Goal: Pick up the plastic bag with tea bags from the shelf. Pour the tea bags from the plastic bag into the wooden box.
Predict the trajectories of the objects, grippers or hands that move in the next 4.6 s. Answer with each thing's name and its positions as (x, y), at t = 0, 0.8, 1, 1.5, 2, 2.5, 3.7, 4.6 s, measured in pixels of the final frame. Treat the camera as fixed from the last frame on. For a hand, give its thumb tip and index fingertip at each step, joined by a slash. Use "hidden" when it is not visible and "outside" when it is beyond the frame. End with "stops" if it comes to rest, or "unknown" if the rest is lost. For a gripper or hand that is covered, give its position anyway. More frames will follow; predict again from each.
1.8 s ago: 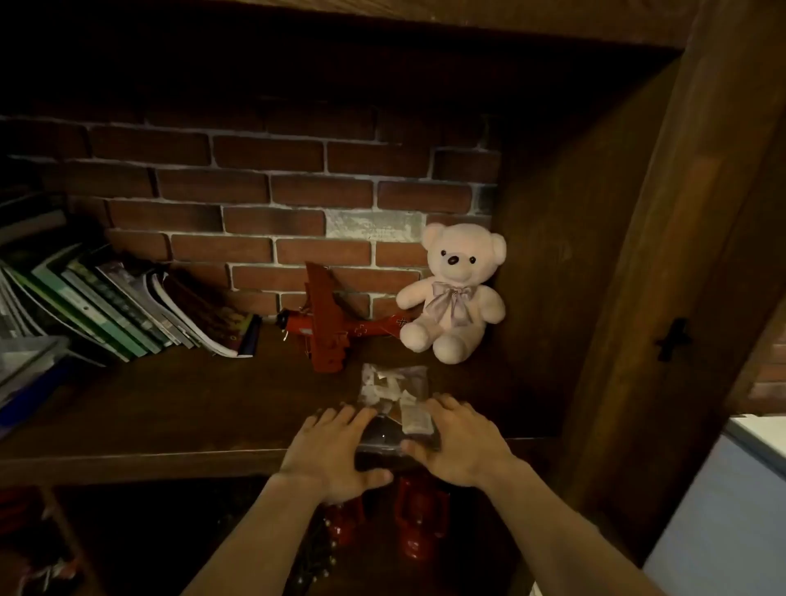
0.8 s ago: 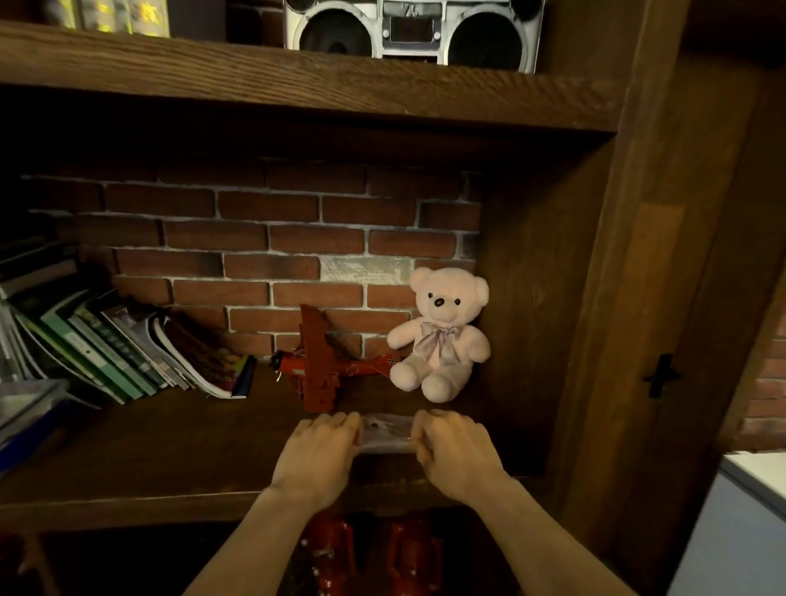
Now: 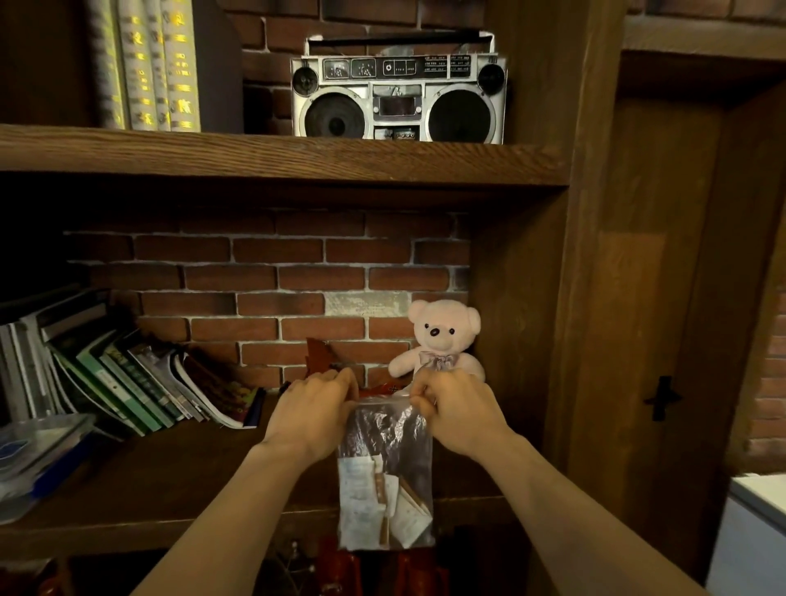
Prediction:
clear plastic zip bag: (386, 473) (393, 532) (419, 538) outside hidden hidden hidden hidden
left hand: (358, 394)/(357, 391) (370, 438)/(367, 439) (393, 462)/(392, 463) (600, 552)/(595, 553) unknown
right hand: (416, 392)/(412, 393) (433, 443)/(432, 442) (461, 473)/(457, 473) (731, 594)/(717, 589) unknown

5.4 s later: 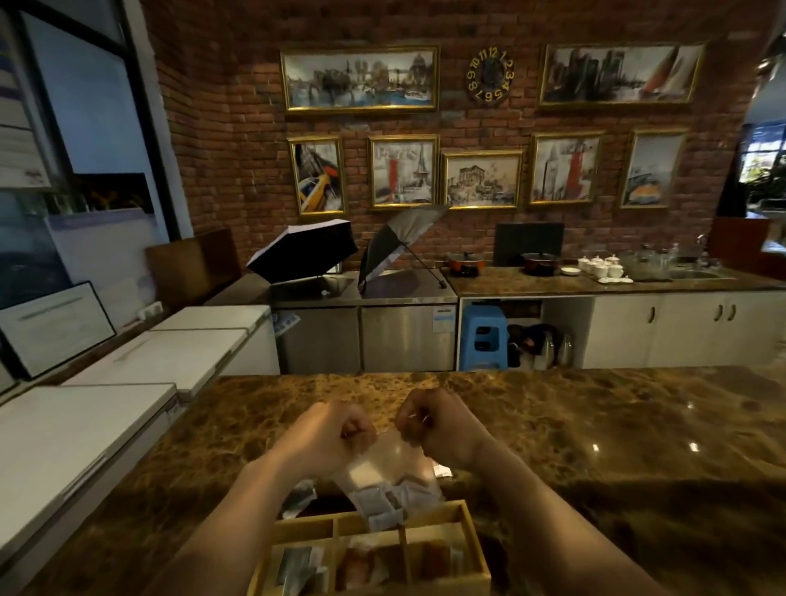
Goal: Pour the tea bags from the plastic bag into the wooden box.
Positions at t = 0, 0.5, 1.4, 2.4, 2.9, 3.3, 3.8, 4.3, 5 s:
clear plastic zip bag: (391, 479) (382, 468) (357, 466) (363, 448) (365, 436) (383, 376) (369, 396) (372, 484) (376, 474)
left hand: (367, 441)/(379, 442) (375, 422)/(381, 424) (365, 417)/(369, 411) (320, 410)/(326, 411) (340, 395)/(343, 391) (336, 342)/(350, 341) (317, 393)/(329, 390) (368, 427)/(362, 405) (371, 439)/(370, 434)
right hand: (416, 424)/(401, 429) (393, 397)/(399, 387) (363, 405)/(366, 415) (401, 401)/(394, 417) (419, 412)/(405, 422) (382, 445)/(376, 427) (413, 421)/(405, 413) (413, 463)/(410, 450) (399, 439)/(391, 429)

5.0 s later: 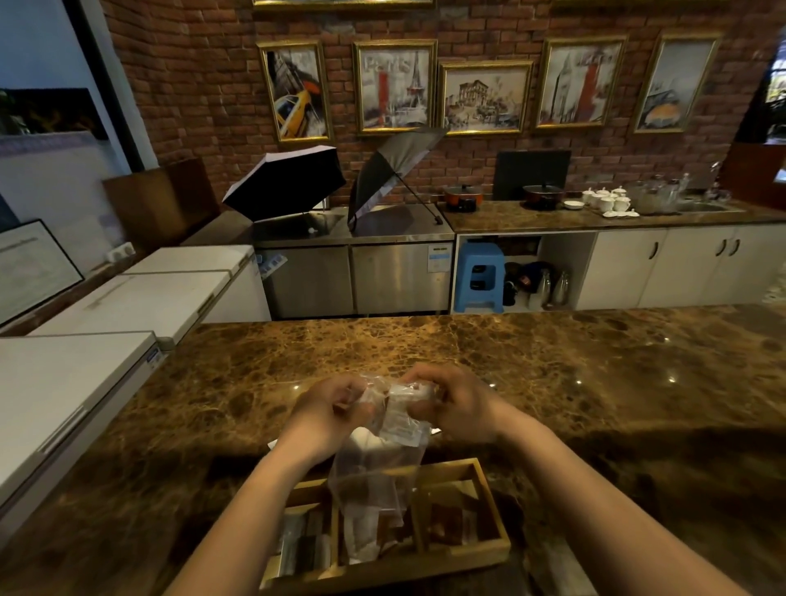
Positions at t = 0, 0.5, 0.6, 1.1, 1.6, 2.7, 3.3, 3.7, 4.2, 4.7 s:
clear plastic zip bag: (381, 445) (383, 446) (383, 446) (385, 444) (384, 440) (458, 460) (469, 438) (421, 424) (375, 452) (401, 404)
left hand: (373, 403)/(372, 398) (375, 408)/(369, 412) (375, 407)/(371, 409) (376, 405)/(371, 397) (369, 404)/(365, 397) (433, 410)/(429, 406) (435, 399)/(429, 391) (395, 384)/(391, 383) (359, 457)/(349, 423) (355, 437)/(348, 413)
right hand: (407, 406)/(397, 393) (405, 420)/(396, 407) (401, 424)/(396, 407) (391, 424)/(395, 406) (406, 409)/(407, 405) (468, 415)/(461, 406) (473, 395)/(468, 388) (438, 387)/(434, 377) (403, 416)/(393, 411) (444, 379)/(443, 375)

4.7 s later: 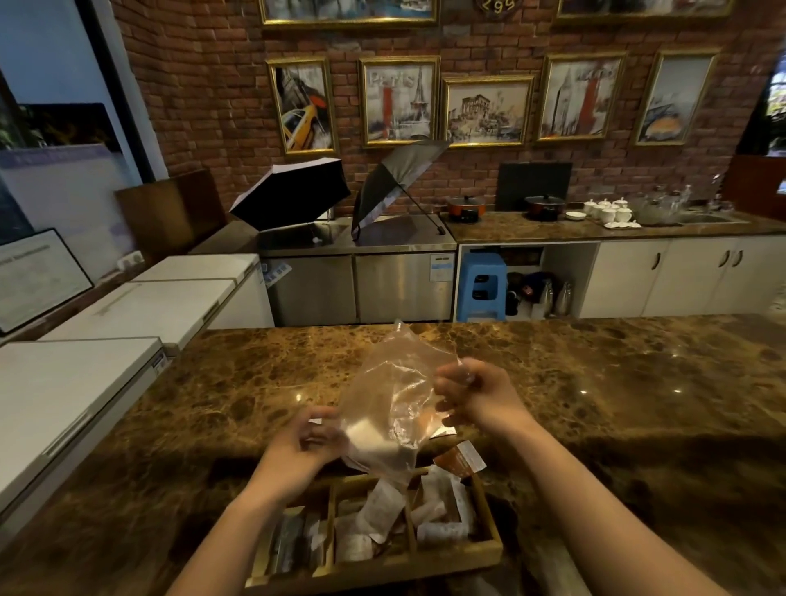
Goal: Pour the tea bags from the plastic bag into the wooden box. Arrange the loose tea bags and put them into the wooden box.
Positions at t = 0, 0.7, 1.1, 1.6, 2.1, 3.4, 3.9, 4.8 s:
clear plastic zip bag: (393, 403) (502, 402) (566, 429) (591, 485) (601, 490) stops
brown tea bag with white top: (459, 461) (459, 461) (459, 461) (459, 461) hidden (413, 472) hidden hidden
left hand: (351, 437)/(344, 414) (453, 378)/(436, 377) (555, 436)/(511, 380) (592, 546)/(583, 494) (502, 462)/(504, 429) (377, 526)/(389, 516) (331, 480)/(340, 471) (434, 511)/(435, 496)
right hand: (437, 381)/(436, 378) (585, 399)/(587, 387) (648, 434)/(659, 428) (643, 529)/(632, 491) (574, 478)/(573, 465) (427, 447)/(417, 441) (428, 459)/(423, 444) (462, 498)/(450, 476)

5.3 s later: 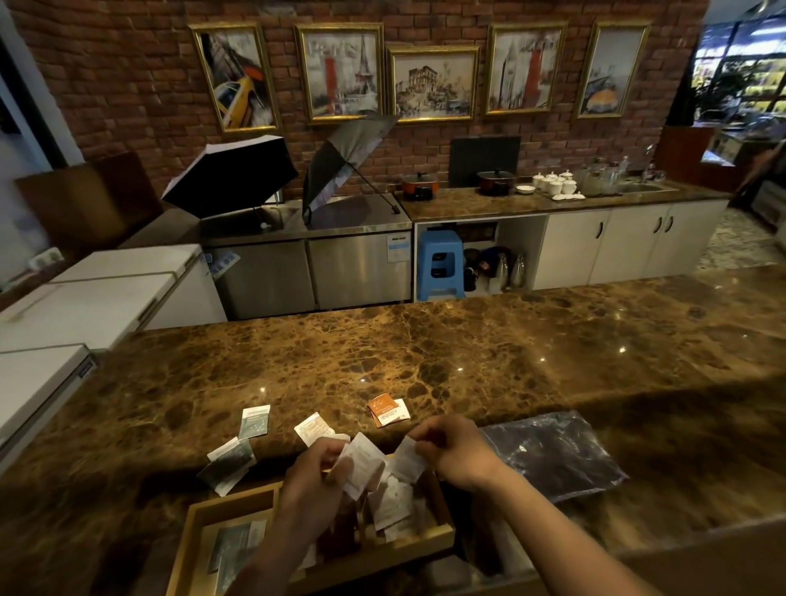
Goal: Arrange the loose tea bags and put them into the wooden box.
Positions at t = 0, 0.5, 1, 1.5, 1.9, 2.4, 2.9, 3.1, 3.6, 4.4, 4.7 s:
orange tea bags: (388, 409) (388, 409) (388, 409) (388, 409) (388, 409) (388, 409) (388, 409) (383, 409) (389, 408) (386, 426) (389, 422)
white and brown tea bag: (314, 429) (314, 429) (314, 429) (314, 429) (314, 429) (314, 429) (314, 429) (319, 431) (301, 416) (311, 432) (315, 438)
brown tea bag with white top: (334, 450) (334, 450) (334, 450) (334, 450) (334, 450) (334, 450) (334, 450) (334, 450) (334, 450) (327, 456) (321, 439)
white and brown tea bag: (359, 465) (354, 461) (332, 470) (352, 480) (374, 493) hidden hidden hidden hidden hidden hidden
white and orange tea bag: (408, 458) (400, 452) (392, 445) (386, 483) (407, 484) (396, 506) stops
left hand: (347, 455)/(354, 446) (345, 454)/(345, 442) (333, 465)/(319, 448) (356, 469)/(341, 454) (391, 483)/(388, 456) (373, 461)/(378, 455) (316, 426)/(315, 416) (322, 433)/(316, 421) (307, 413)/(299, 404) (322, 446)/(343, 430) (314, 442)/(309, 425)
right hand: (418, 440)/(406, 438) (384, 449)/(387, 440) (404, 439)/(404, 440) (400, 468)/(389, 453) (422, 462)/(408, 451) (418, 428)/(413, 421) (390, 412)/(381, 399) (382, 409)/(377, 403) (384, 410)/(388, 383) (388, 420)/(383, 404) (389, 422)/(385, 406)

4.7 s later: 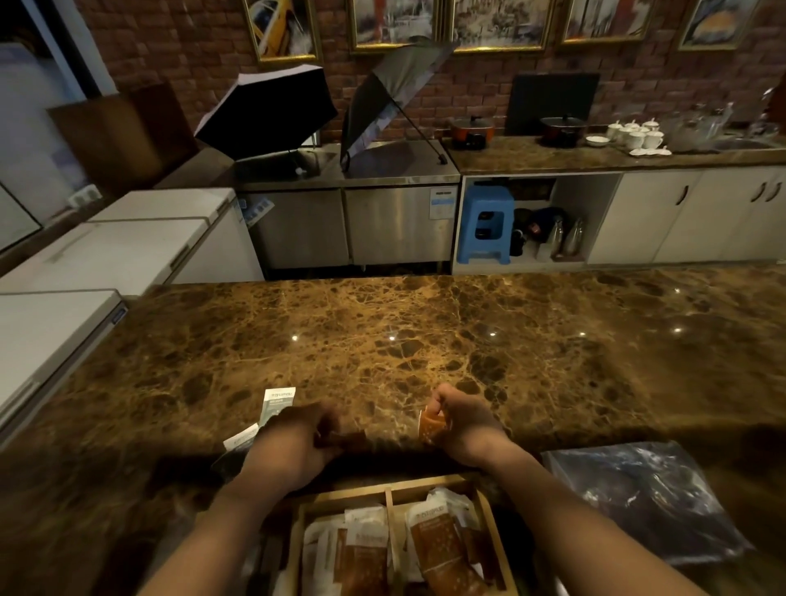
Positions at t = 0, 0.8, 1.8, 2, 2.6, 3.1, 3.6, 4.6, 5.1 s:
orange tea bags: (431, 424) (377, 505) hidden hidden hidden hidden hidden hidden hidden
white and brown tea bag: (344, 439) (345, 562) hidden hidden hidden hidden hidden hidden hidden
brown tea bag with white top: (351, 442) (349, 569) hidden hidden hidden hidden hidden hidden hidden
green tea bag: (276, 404) (276, 404) (276, 404) (276, 404) (264, 409) (232, 431) (238, 452) (256, 513) hidden
green tea bags: (238, 447) (238, 447) (245, 451) (259, 446) (211, 439) (138, 459) (125, 468) (235, 582) outside
green tea bag: hidden hidden (264, 473) (264, 473) (264, 473) (264, 473) (267, 467) (289, 491) hidden
left hand: (343, 446)/(338, 426) (363, 589)/(347, 506) (241, 452)/(227, 427) (265, 459)/(251, 408) (206, 448)/(194, 420) (124, 465)/(126, 440) (126, 479)/(101, 455) (224, 580)/(239, 523) (165, 528)/(179, 486)
right hand: (434, 429)/(430, 410) (378, 488)/(366, 479) (328, 442)/(320, 429) (310, 429)/(309, 414) (263, 419)/(247, 381) (232, 427)/(230, 424) (218, 476)/(227, 448) (238, 504)/(235, 497) (220, 565)/(221, 548)

